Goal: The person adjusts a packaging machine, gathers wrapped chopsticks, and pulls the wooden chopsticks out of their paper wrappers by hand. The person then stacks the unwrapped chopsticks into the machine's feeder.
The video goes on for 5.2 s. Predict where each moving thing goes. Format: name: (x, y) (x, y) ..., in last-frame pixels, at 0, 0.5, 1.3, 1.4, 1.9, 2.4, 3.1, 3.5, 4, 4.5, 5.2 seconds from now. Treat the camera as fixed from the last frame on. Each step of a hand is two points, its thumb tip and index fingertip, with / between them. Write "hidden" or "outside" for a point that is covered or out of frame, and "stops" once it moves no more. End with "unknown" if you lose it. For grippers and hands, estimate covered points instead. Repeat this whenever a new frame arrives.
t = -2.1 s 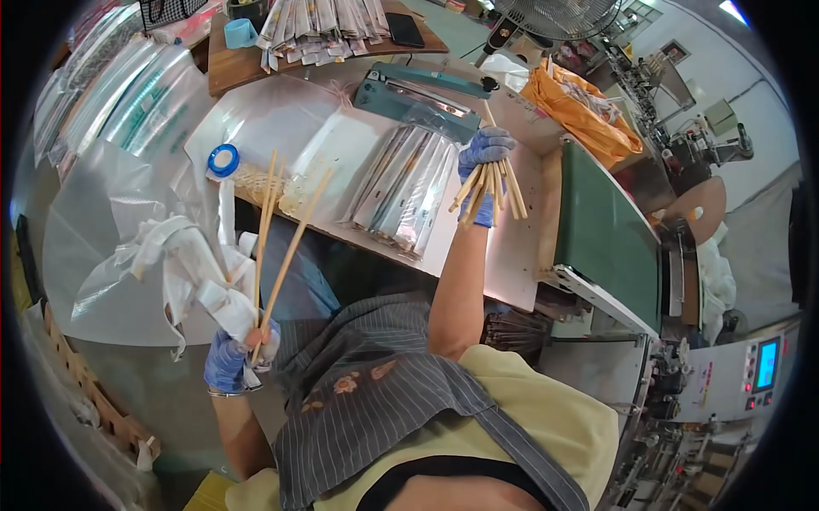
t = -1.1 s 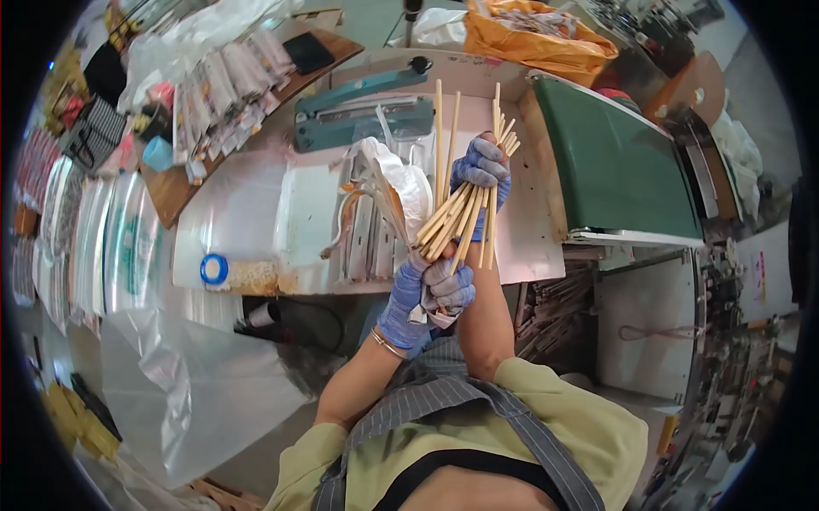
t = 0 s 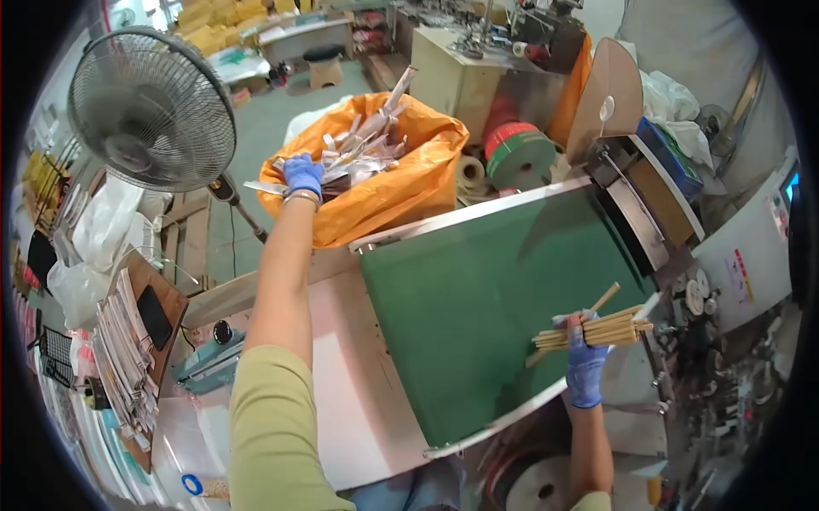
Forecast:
thick bundle of bare wooden chopsticks: (591, 332) (694, 349) hidden hidden hidden hidden hidden hidden hidden hidden hidden
left hand: (315, 168)/(313, 162) (455, 328)/(459, 297) (644, 456)/(637, 457) (647, 456)/(640, 456) (661, 452)/(656, 452) (694, 447)/(689, 445) (662, 463)/(659, 461) (601, 465)/(599, 464) (527, 466)/(522, 468) (529, 491)/(519, 479) outside
right hand: (571, 316)/(572, 319) (715, 318)/(706, 326) unknown

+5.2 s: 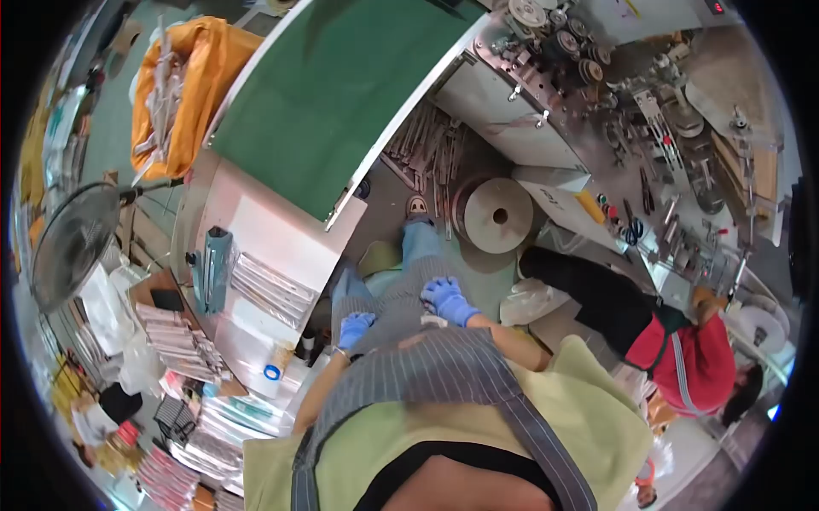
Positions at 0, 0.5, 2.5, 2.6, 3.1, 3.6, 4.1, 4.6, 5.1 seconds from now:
bunch of printed paper chopstick sleeves: hidden hidden (405, 169) (401, 171) (409, 174) (406, 179) (461, 188) (362, 271) (286, 350)
left hand: (373, 330)/(370, 320) (405, 232)/(396, 231) (416, 190)/(410, 184) (414, 192)/(407, 187) (418, 190)/(414, 191) (414, 189)/(414, 189) (448, 211)/(450, 210) (374, 296)/(367, 289) (317, 349)/(312, 348)
right hand: (428, 309)/(428, 299) (442, 206)/(449, 205) (440, 185)/(444, 180) (424, 196)/(426, 191) (439, 197)/(442, 197) (445, 225)/(442, 222) (472, 209)/(472, 201) (408, 250)/(409, 248) (296, 326)/(299, 323)

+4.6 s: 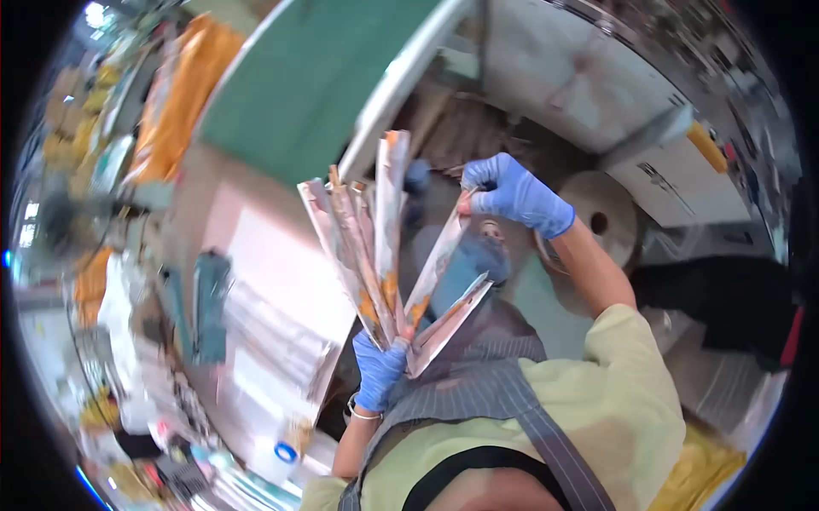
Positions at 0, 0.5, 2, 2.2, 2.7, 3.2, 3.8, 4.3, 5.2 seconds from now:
bunch of printed paper chopstick sleeves: (381, 268) (255, 415) (263, 406) (278, 398) (253, 426) (251, 422) (249, 430) (250, 422) (244, 415)
small bundle of bare wooden chopsticks: hidden (249, 363) (264, 363) (221, 294) (216, 379) (219, 382) (232, 390) (237, 378) (252, 406)
left hand: (414, 327)/(402, 317) (309, 424)/(303, 421) (324, 413)/(325, 414) (324, 426)/(322, 422) (301, 450)/(307, 429) (305, 437)/(286, 421) (302, 455)/(298, 425) (306, 452)/(296, 426) (290, 433)/(283, 417)
right hand: (469, 206)/(471, 202) (256, 370)/(265, 368) (233, 353)/(246, 355) (169, 258)/(178, 267) (221, 391)/(214, 389) (222, 396)/(230, 389) (236, 411)/(242, 408) (241, 393)/(238, 391) (250, 412)/(253, 404)

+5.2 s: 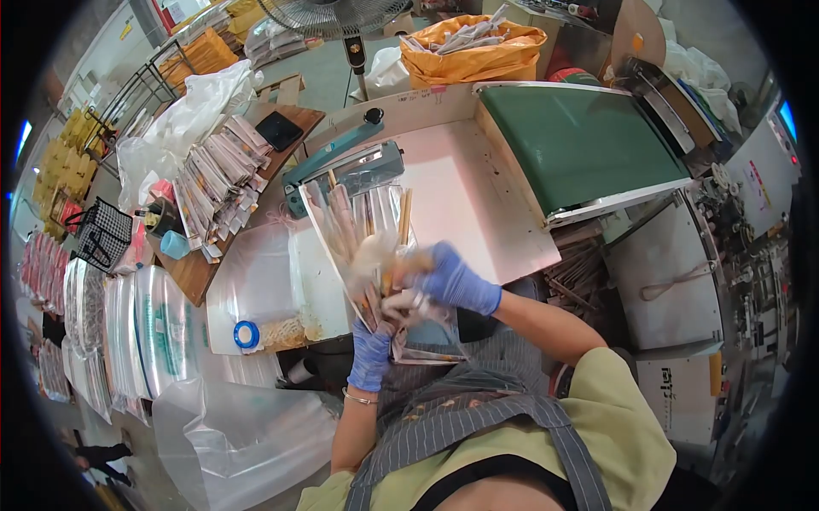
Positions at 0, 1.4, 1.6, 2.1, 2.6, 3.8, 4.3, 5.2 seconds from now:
bunch of printed paper chopstick sleeves: (369, 266) (395, 288) (375, 286) (386, 278) (380, 252) (385, 283) (371, 287) (386, 280)
small bundle of bare wooden chopsticks: (412, 266) (435, 189) (446, 183) (401, 174) (368, 307) (439, 207) (447, 188) (470, 162)
left hand: (392, 319)/(384, 303) (407, 339)/(403, 318) (392, 337)/(382, 311) (401, 323)/(393, 306) (386, 309)/(382, 295) (417, 311)/(402, 289) stops
right hand: (404, 267)/(410, 265) (406, 215)/(413, 213) (419, 208)/(428, 208) (389, 202)/(400, 200) (381, 297)/(386, 286) (413, 213)/(422, 219) (427, 193)/(431, 201) (457, 140)/(454, 144)

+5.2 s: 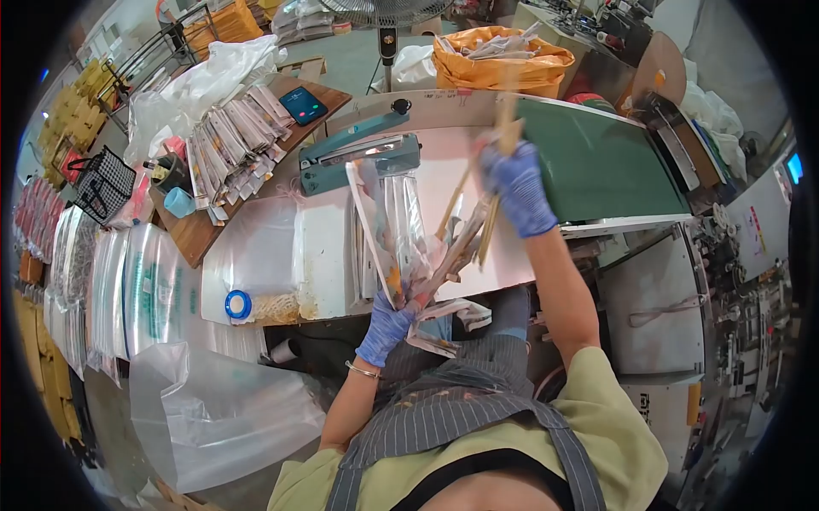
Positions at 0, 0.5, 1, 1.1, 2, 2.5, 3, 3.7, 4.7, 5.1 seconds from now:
bunch of printed paper chopstick sleeves: (409, 258) (434, 254) (436, 226) (427, 225) (391, 266) (417, 253) (513, 25) (523, 41) stops
small bundle of bare wooden chopsticks: (502, 160) (448, 139) (530, 118) (531, 130) (450, 284) (470, 290) (654, 131) (672, 110) hidden hidden
left hand: (420, 298)/(415, 279) (427, 296)/(424, 288) (415, 264)/(408, 248) (408, 258)/(409, 249) (380, 252)/(379, 257) (423, 309)/(426, 287) (525, 60)/(515, 56) (603, 55)/(595, 61) unknown
right hand: (493, 138)/(489, 141) (439, 181)/(440, 168) (503, 132)/(504, 134) (504, 148)/(506, 151) (435, 305)/(437, 285) (467, 287)/(469, 286) (639, 124)/(636, 122) (668, 101)/(663, 102) unknown

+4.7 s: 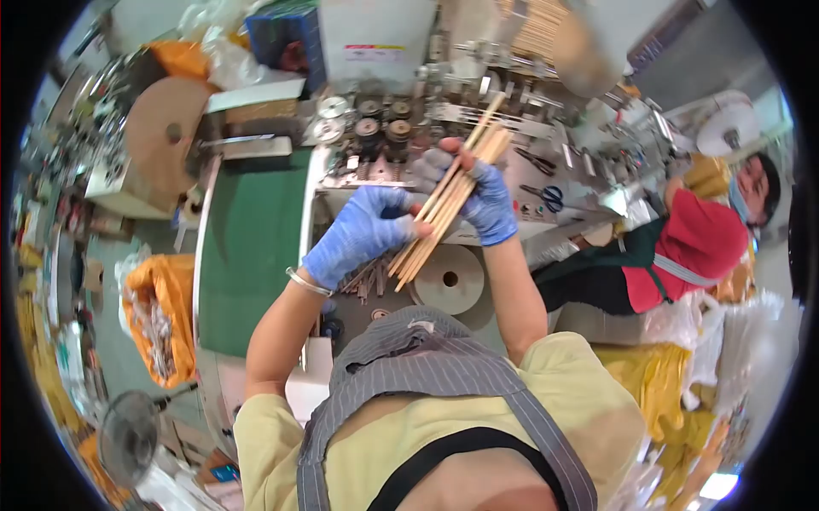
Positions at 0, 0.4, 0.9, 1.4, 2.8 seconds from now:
small bundle of bare wooden chopsticks: (450, 202) (513, 210) (537, 213) (556, 197) (602, 144)
single wooden chopstick: hidden hidden hidden (454, 232) (318, 139)
left hand: (428, 229)/(419, 226) (475, 232)/(476, 234) (459, 240)/(459, 232) (419, 249)/(412, 253) (359, 157)/(357, 145)
right hand: (474, 155)/(445, 145) (527, 180)/(504, 175) (557, 187)/(541, 179) (589, 178)/(583, 167) (645, 143)/(640, 126)

